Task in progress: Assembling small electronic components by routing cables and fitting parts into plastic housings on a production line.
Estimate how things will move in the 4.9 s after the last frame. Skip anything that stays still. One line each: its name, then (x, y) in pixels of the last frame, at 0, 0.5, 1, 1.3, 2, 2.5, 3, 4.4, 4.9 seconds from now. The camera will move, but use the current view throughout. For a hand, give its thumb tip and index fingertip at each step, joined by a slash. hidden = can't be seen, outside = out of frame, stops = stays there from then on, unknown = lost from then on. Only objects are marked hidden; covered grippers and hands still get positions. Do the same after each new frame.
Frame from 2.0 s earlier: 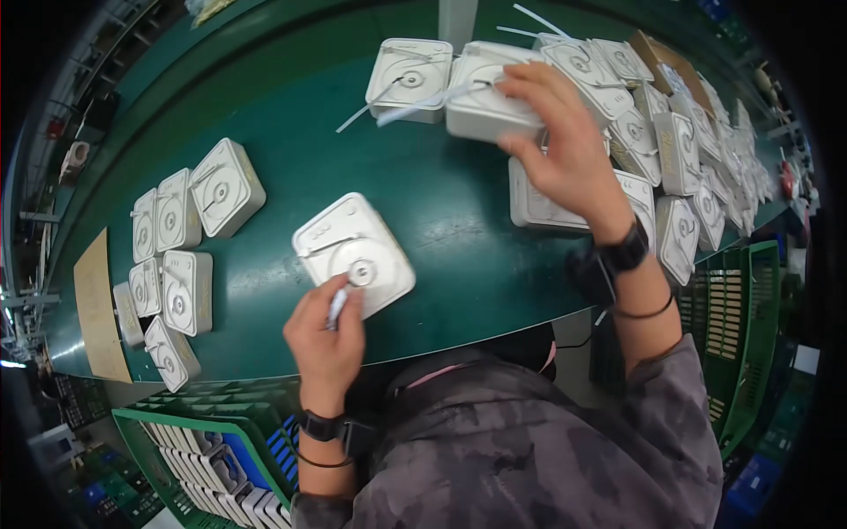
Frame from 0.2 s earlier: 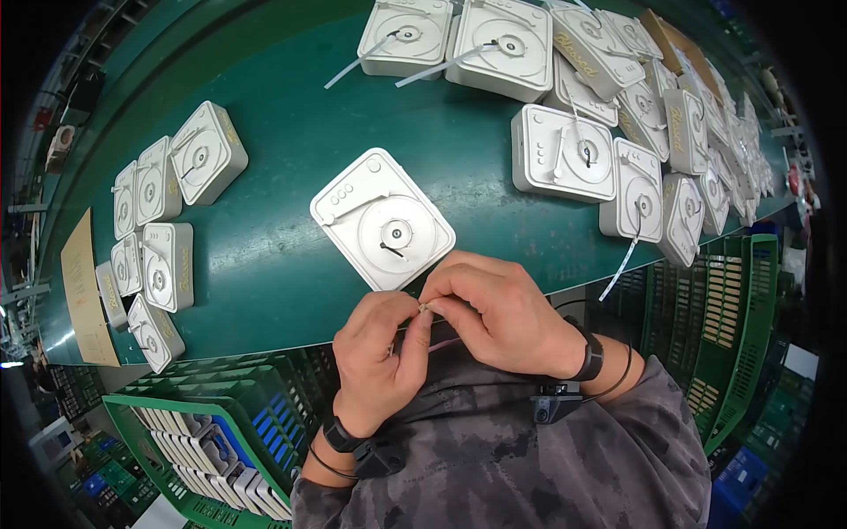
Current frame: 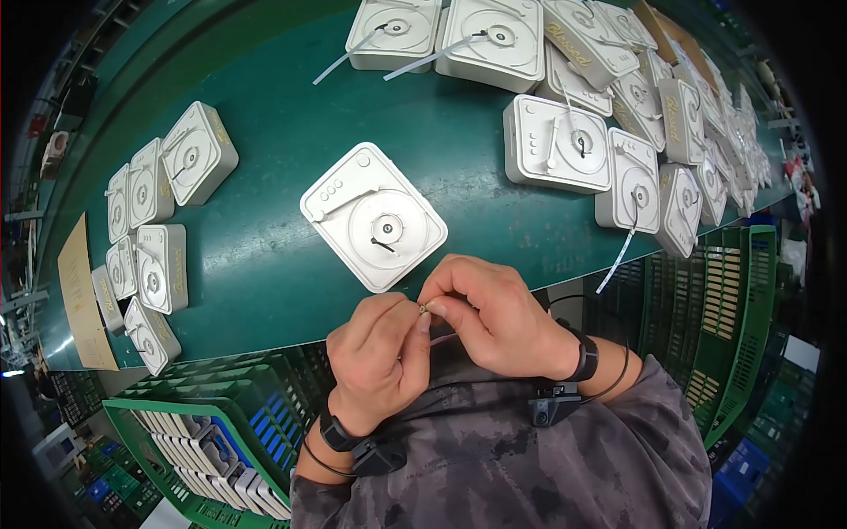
bunch of white LED strips: (420, 312) (423, 322) (340, 372) (392, 347) (359, 341) (335, 326) (360, 309) (398, 326) (312, 404)
single white LED strip: hidden hidden (469, 273) (413, 336) (402, 343) (400, 296) (421, 252) (431, 334) (463, 285)
left hand: (419, 314)/(418, 310) (423, 322)/(421, 314) (311, 327)/(319, 325) (369, 299)/(390, 306) (310, 293)/(331, 285) (347, 312)/(360, 279) (376, 303)/(384, 295) (422, 321)/(415, 317) (318, 396)/(305, 385)
right hand: (440, 302)/(434, 300) (440, 310)/(440, 308) (491, 243)/(487, 244) (415, 281)/(410, 282) (397, 358)/(402, 367) (423, 321)/(436, 348) (434, 285)/(419, 304) (442, 316)/(444, 312) (471, 265)/(472, 268)

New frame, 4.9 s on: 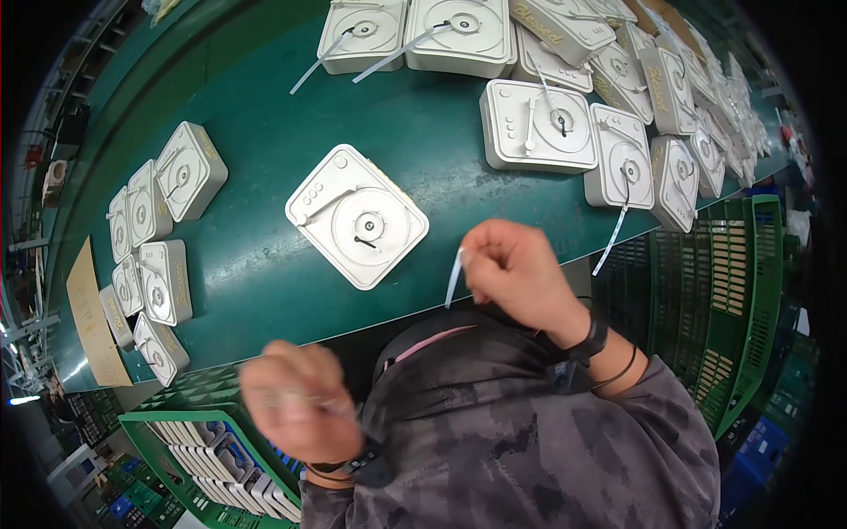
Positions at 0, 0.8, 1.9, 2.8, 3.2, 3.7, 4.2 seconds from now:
white turntable-style speaker: (357, 216) (357, 216) (377, 216) (395, 261) stops
bunch of white LED strips: (302, 401) (356, 328) (341, 296) (328, 303) (339, 293) (344, 292) (368, 303)
single white LED strip: (454, 278) (392, 303) hidden hidden hidden hidden hidden
left hand: (305, 392)/(296, 384) (386, 306)/(375, 304) (361, 279)/(356, 275) (352, 284)/(353, 278) (358, 282)/(359, 274) (362, 284)/(360, 273) (362, 295)/(363, 268)
right hand: (461, 257)/(462, 260) (398, 301)/(393, 301) (398, 202)/(419, 161) (382, 265)/(373, 257) (386, 259)/(378, 252) (387, 262)/(376, 257) (385, 269)/(378, 255)

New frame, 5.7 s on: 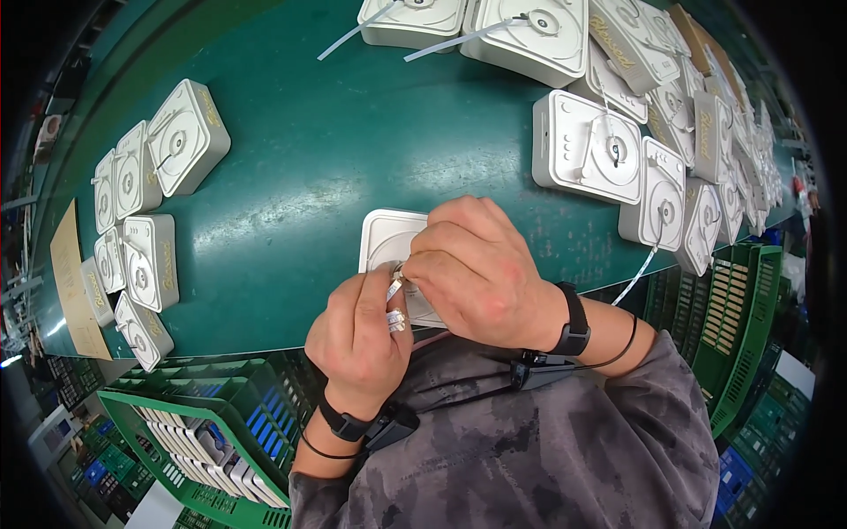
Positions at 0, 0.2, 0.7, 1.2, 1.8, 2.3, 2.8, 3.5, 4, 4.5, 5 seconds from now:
bunch of white LED strips: (396, 309) (399, 310) (420, 319) (399, 315) (404, 320) (399, 333) (356, 290) (370, 302) (388, 313) (416, 325) (421, 324)
left hand: (393, 282)/(385, 265) (385, 292)/(384, 264) (399, 305)/(394, 269) (390, 294)/(387, 265) (392, 298)/(390, 272) (383, 302)/(387, 278) (383, 287)/(390, 283) (387, 290)/(385, 284) (387, 310)/(395, 289) (393, 323)/(404, 279) (400, 326)/(407, 283)
right hand: (423, 277)/(418, 267) (426, 279)/(419, 267) (430, 292)/(420, 272) (427, 279)/(423, 267) (427, 286)/(423, 277) (424, 286)/(423, 277) (423, 279)/(414, 272) (418, 286)/(420, 275) (429, 294)/(427, 280) (442, 302)/(432, 288) (439, 302)/(433, 289)

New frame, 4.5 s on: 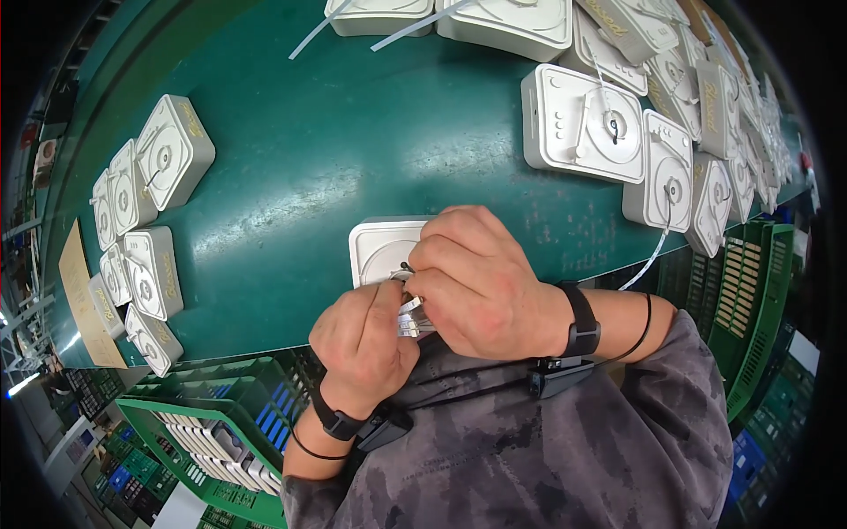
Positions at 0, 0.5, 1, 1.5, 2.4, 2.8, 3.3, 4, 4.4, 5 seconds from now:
white turntable-style speaker: (406, 274) (408, 273) (416, 273) (295, 123) (287, 47) stops
white turntable-style speaker: (173, 151) (173, 151) (173, 151) (173, 151) (364, 201) (371, 202) (371, 202) (371, 202) (371, 202) (407, 247)
bunch of white LED strips: (412, 319) (416, 317) (405, 297) (241, 311) (337, 322) (386, 323) (396, 325) (420, 409) (358, 303) (315, 272)
left hand: (389, 317)/(395, 274) (397, 320)/(399, 277) (387, 299)/(399, 266) (244, 295)/(262, 285) (350, 318)/(367, 313) (402, 319)/(410, 313) (408, 321)/(410, 311) (418, 370)/(429, 357) (373, 289)/(394, 281) (325, 257)/(338, 249)
right hand: (436, 294)/(423, 282) (433, 295)/(423, 283) (437, 291)/(426, 269) (322, 189)/(306, 101) (430, 278)/(405, 241) (413, 306)/(407, 297) (428, 316)/(418, 307) (462, 313)/(458, 308) (378, 160)/(378, 110) (448, 244)/(451, 209)

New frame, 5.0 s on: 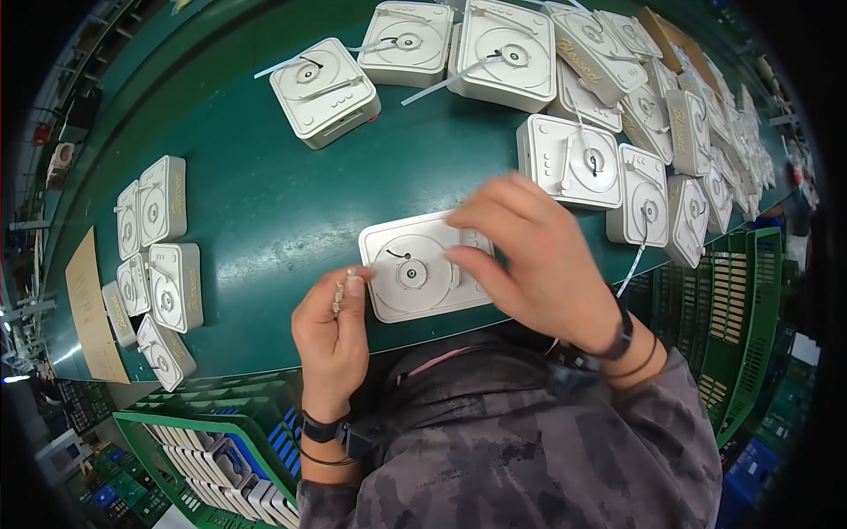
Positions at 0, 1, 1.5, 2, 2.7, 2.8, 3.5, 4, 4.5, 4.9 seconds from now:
white turntable-style speaker: (427, 266) (413, 262) (416, 266) (417, 268) (417, 267) (418, 267) (419, 267) (422, 266) (448, 148) (454, 146)
bunch of white LED strips: (341, 292) (360, 303) (364, 308) (365, 309) (364, 308) (367, 309) (386, 318) (362, 307) (270, 361) (281, 406)
left hand: (352, 279)/(362, 274) (374, 287)/(369, 284) (373, 297)/(373, 283) (373, 301)/(376, 286) (373, 302)/(376, 287) (371, 302)/(377, 288) (367, 322)/(386, 285) (365, 298)/(374, 280) (263, 326)/(279, 316) (261, 375)/(265, 370)
right hand: (460, 266)/(462, 236) (410, 276)/(402, 270) (413, 282)/(397, 275) (412, 283)/(398, 274) (413, 284)/(400, 275) (416, 287)/(402, 278) (419, 289)/(409, 277) (417, 295)/(406, 263) (444, 222)/(421, 143) (211, 316)/(166, 297)

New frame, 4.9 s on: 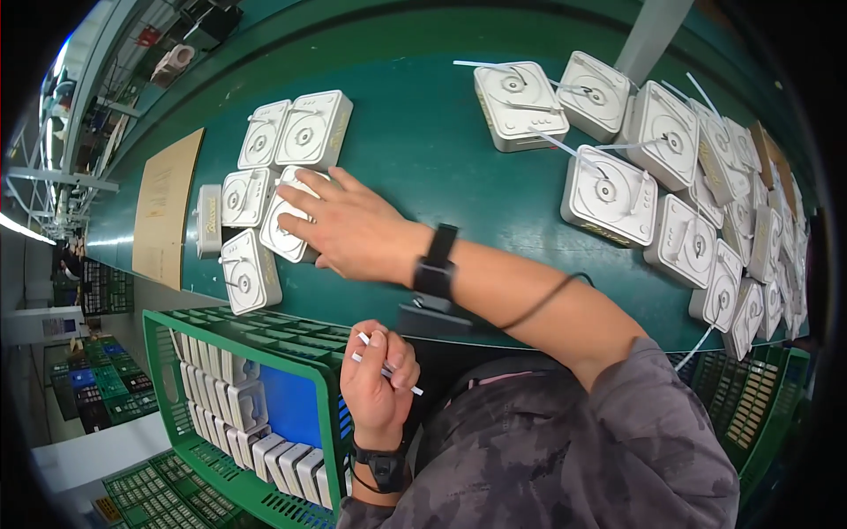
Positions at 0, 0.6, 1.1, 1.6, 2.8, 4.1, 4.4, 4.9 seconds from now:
white turntable-style speaker: (294, 216) (519, 269) (581, 288) (581, 288) (571, 292) (578, 291) (570, 290) (571, 290)
bunch of white LED strips: (381, 366) (443, 339) (499, 342) (517, 349) (502, 298) (521, 300) (519, 303) (527, 302)
left hand: (372, 330)/(381, 327) (456, 320)/(463, 310) (522, 338)/(523, 333) (533, 344)/(540, 339) (519, 288)/(522, 284) (532, 292)/(536, 281) (520, 297)/(535, 281) (521, 299)/(539, 283)
right hand: (328, 257)/(291, 219) (543, 331)/(529, 291) (574, 336)/(575, 309) (552, 345)/(557, 334) (567, 279)/(573, 275) (568, 289)/(573, 281) (565, 294)/(566, 284) (567, 294)/(566, 282)

